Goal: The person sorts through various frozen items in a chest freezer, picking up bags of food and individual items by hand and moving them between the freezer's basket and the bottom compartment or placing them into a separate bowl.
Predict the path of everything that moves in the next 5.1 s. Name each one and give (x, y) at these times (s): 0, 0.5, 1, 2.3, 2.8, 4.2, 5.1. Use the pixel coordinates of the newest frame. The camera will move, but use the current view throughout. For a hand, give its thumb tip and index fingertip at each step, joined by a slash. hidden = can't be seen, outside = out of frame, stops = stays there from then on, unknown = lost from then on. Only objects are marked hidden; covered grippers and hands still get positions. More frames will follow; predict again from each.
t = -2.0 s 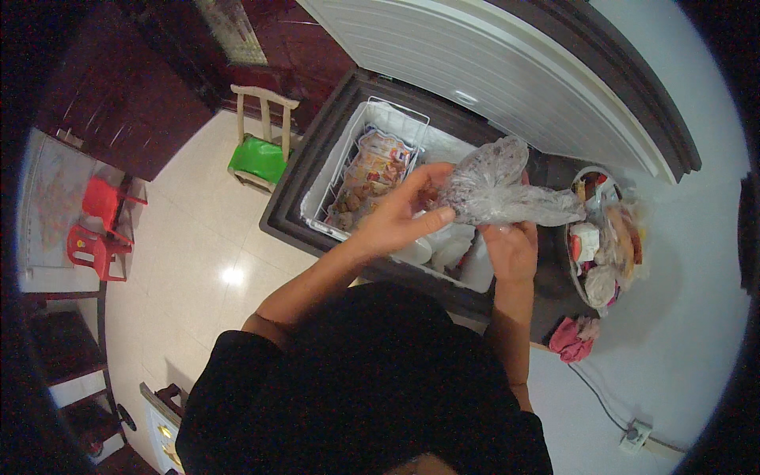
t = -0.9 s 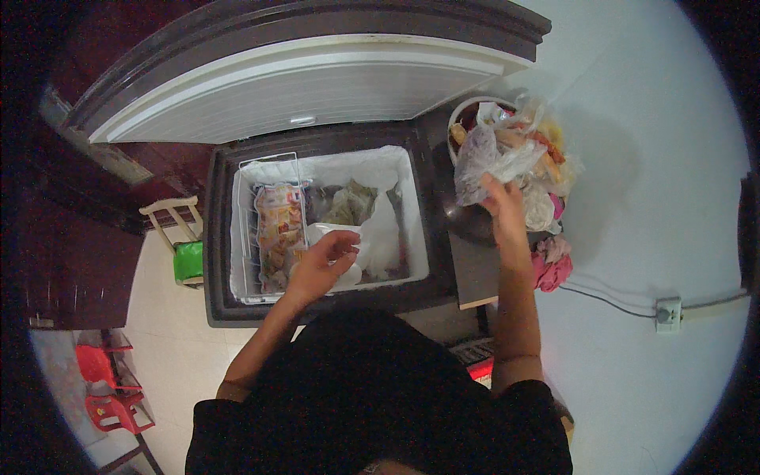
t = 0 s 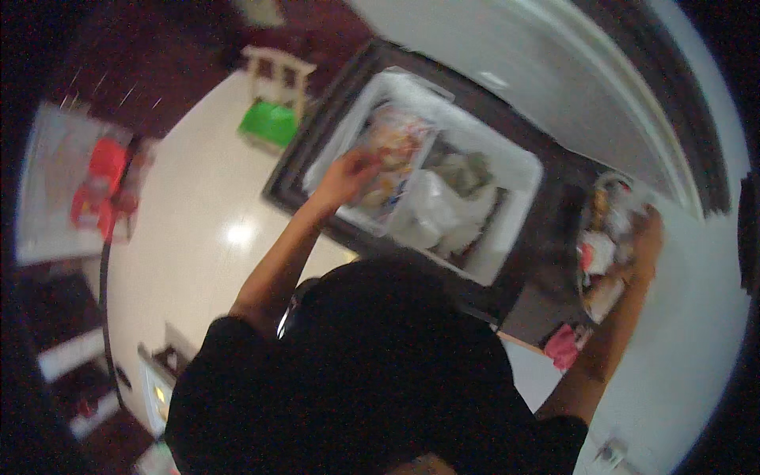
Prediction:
long fried dough stick: (607, 289) (607, 289) (607, 289) (607, 289) (607, 289) (502, 363) (630, 333)
left hand: (377, 171)/(378, 163) (381, 166)/(382, 160) (382, 187)/(391, 172) (377, 147)/(386, 139) (512, 325)/(531, 328) (492, 329)/(512, 327) (468, 262)/(479, 251)
right hand: (635, 214)/(647, 203) (514, 248)/(514, 234) (499, 289)/(509, 271) (423, 386)/(422, 381) (430, 325)/(428, 326) (438, 315)/(436, 313) (611, 347)/(618, 337)

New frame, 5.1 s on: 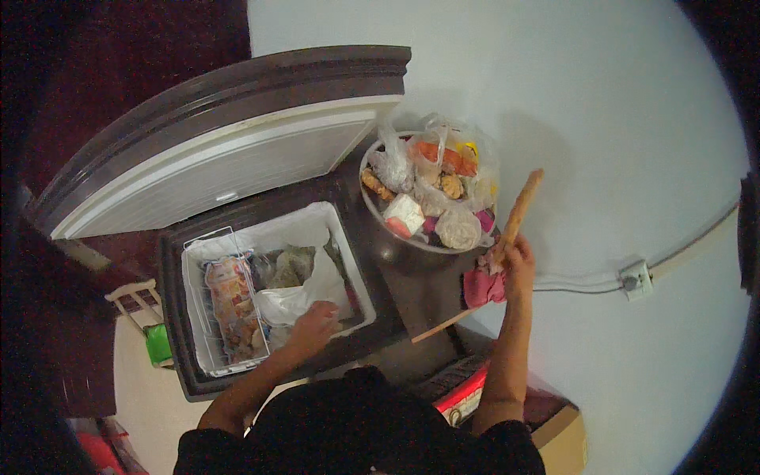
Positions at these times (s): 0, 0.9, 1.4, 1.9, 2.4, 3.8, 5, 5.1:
white frozen dumpling: hidden (259, 339) (259, 339) hidden hidden (405, 224) (465, 175) (467, 180)
open clear plastic bag of buns: (452, 185) (470, 172) (424, 200) (424, 200) (424, 200) (460, 189) (472, 187) (480, 185)
left hand: (334, 325)/(334, 309) (224, 350)/(221, 345) (258, 328)/(256, 325) (280, 326)/(275, 319) (254, 330)/(245, 314) (402, 237)/(409, 202) (472, 183)/(462, 164) (471, 192)/(463, 168)
right hand: (506, 247)/(506, 233) (505, 172)/(502, 167) (511, 195)/(505, 189) (441, 250)/(437, 245) (341, 306)/(337, 299) (492, 224)/(493, 212) (473, 198)/(479, 195) (500, 195)/(496, 190)

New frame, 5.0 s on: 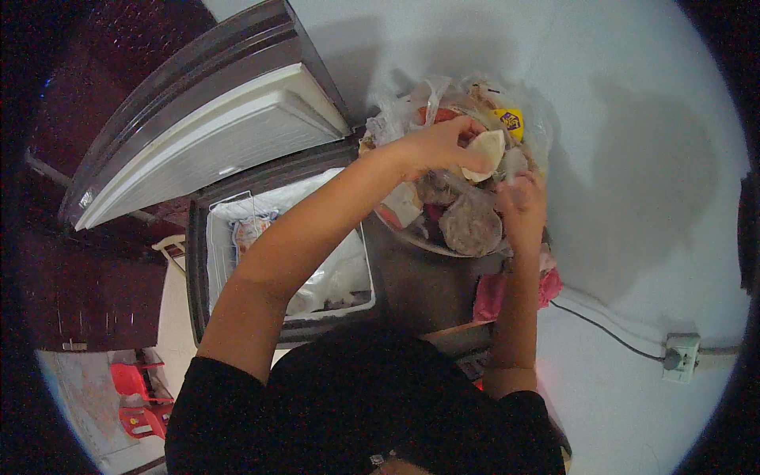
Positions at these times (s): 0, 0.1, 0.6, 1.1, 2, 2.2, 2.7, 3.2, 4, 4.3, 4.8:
white frozen dumpling: (483, 156) (488, 163) (495, 179) (488, 188) (488, 188) (488, 188) (488, 188) (488, 188) (488, 188) (488, 188) hidden
handful of frozen bun pieces: hidden hidden hidden hidden hidden hidden (275, 259) (271, 252) (228, 251) (323, 223) (500, 165)
open clear plastic bag of buns: (499, 172) (504, 172) (498, 184) (451, 186) (483, 178) (471, 172) (462, 184) (454, 180) (449, 180) (465, 186) (509, 186)
left hand: (488, 169)/(486, 139) (488, 181)/(488, 144) (489, 179)/(488, 149) (270, 235)/(277, 232) (273, 286)/(269, 280) (283, 290)/(275, 284) (282, 262)/(271, 252) (262, 251)/(268, 246) (213, 240)/(234, 213) (306, 207)/(337, 178) (509, 151)/(506, 129)
right hand: (501, 186)/(512, 182) (533, 190)/(531, 181) (559, 221)/(543, 182) (532, 210)/(517, 181) (538, 198)/(535, 182) (529, 197)/(531, 182) (512, 203)/(513, 192) (499, 197)/(504, 189) (489, 212)/(490, 189) (533, 213)/(531, 174) (569, 197)/(552, 158)

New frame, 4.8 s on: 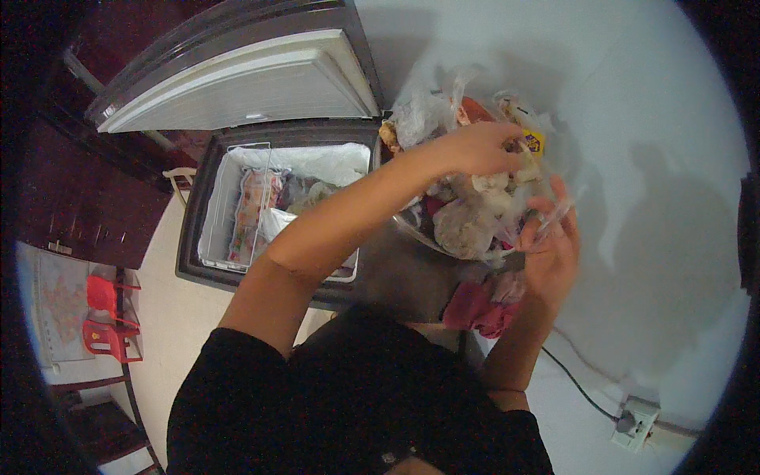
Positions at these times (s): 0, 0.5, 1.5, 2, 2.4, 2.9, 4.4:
handful of frozen bun pieces: (505, 176) (460, 164) (460, 164) (460, 164) (460, 164) (460, 164) hidden
reddish slab of frozen pork belly: (477, 113) (494, 139) (267, 165) (244, 233) (250, 230) (240, 203) (446, 163)
open clear plastic bag of buns: (507, 196) (498, 179) (458, 176) (458, 183) stops
left hand: (517, 165)/(521, 146) (466, 136)/(489, 121) (306, 187)/(304, 158) (255, 242)/(246, 238) (260, 239)/(250, 231) (243, 210)/(252, 211) (262, 241)/(261, 235)
right hand: (560, 219)/(556, 182) (559, 210)/(555, 179) (524, 213)/(544, 183) (555, 210)/(554, 190) (551, 205)/(554, 191) (524, 223)/(537, 208) (479, 299)/(442, 281)

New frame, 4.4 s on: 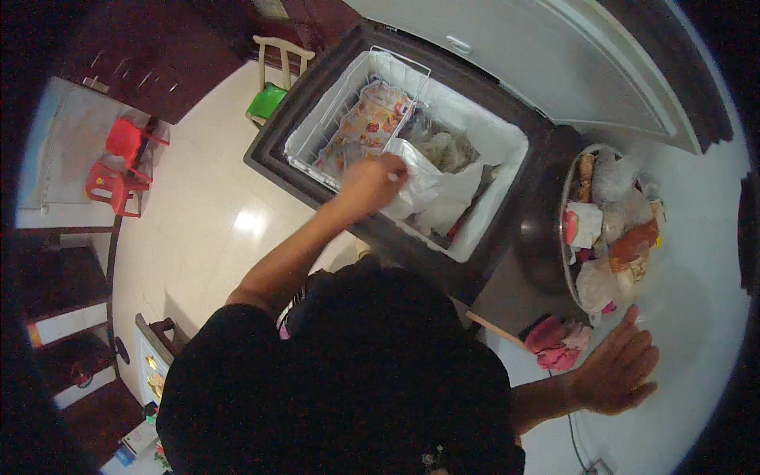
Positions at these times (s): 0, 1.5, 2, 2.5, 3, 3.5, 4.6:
flat white and purple plastic packet: (353, 154) (353, 154) (353, 154) (353, 154) (353, 154) (349, 162) (356, 131)
left hand: (407, 181)/(406, 172) (301, 134)/(302, 132) (312, 133)/(312, 133) (312, 133)/(313, 131) (377, 172)/(378, 168) (392, 176)/(388, 172) (359, 136)/(356, 133)
right hand: (644, 384)/(639, 366) (508, 300)/(443, 300) (514, 305)/(449, 307) (537, 252)/(475, 272) (489, 199)/(462, 235) (521, 215)/(498, 228) (468, 196)/(454, 212)

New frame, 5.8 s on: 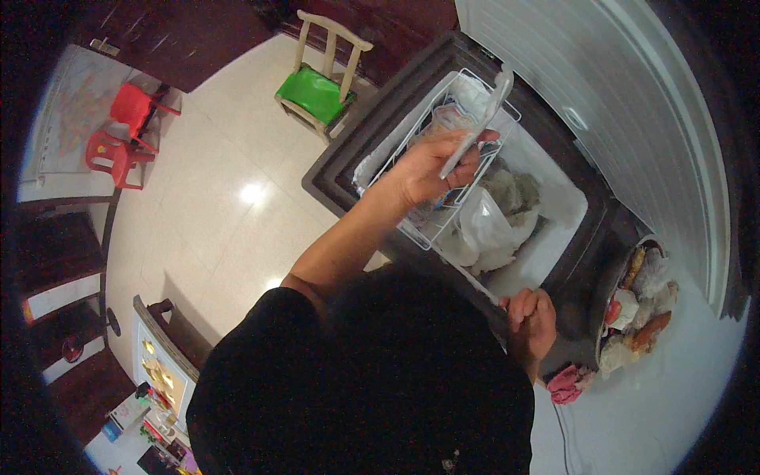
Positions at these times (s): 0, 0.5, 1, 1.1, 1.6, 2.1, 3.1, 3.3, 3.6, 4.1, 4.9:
flat white and purple plastic packet: (477, 125) (474, 121) (562, 182) (582, 192) (603, 235) (543, 207) (417, 198) (397, 178) stops
large colorful printed food package: (444, 127) (444, 127) (444, 127) (444, 127) (444, 127) (444, 127) (444, 127) (444, 127) (440, 139) (440, 139) (428, 141)
left hand: (472, 141)/(495, 139) (468, 123)/(517, 149) (501, 165)/(510, 162) (504, 171)/(511, 163) (508, 183)/(514, 184) (510, 192)/(509, 197) (427, 190)/(428, 182) (450, 194)/(454, 185) (464, 188)/(466, 184) (441, 190)/(438, 190) (475, 158)/(477, 148)
right hand: (547, 297)/(529, 312) (540, 297)/(525, 309) (548, 247)/(534, 243) (545, 232)/(533, 221) (544, 219)/(534, 217) (540, 218)/(530, 216) (513, 267)/(506, 261) (513, 273)/(506, 269) (514, 281)/(508, 277) (512, 274)/(506, 272) (516, 276)/(511, 277)

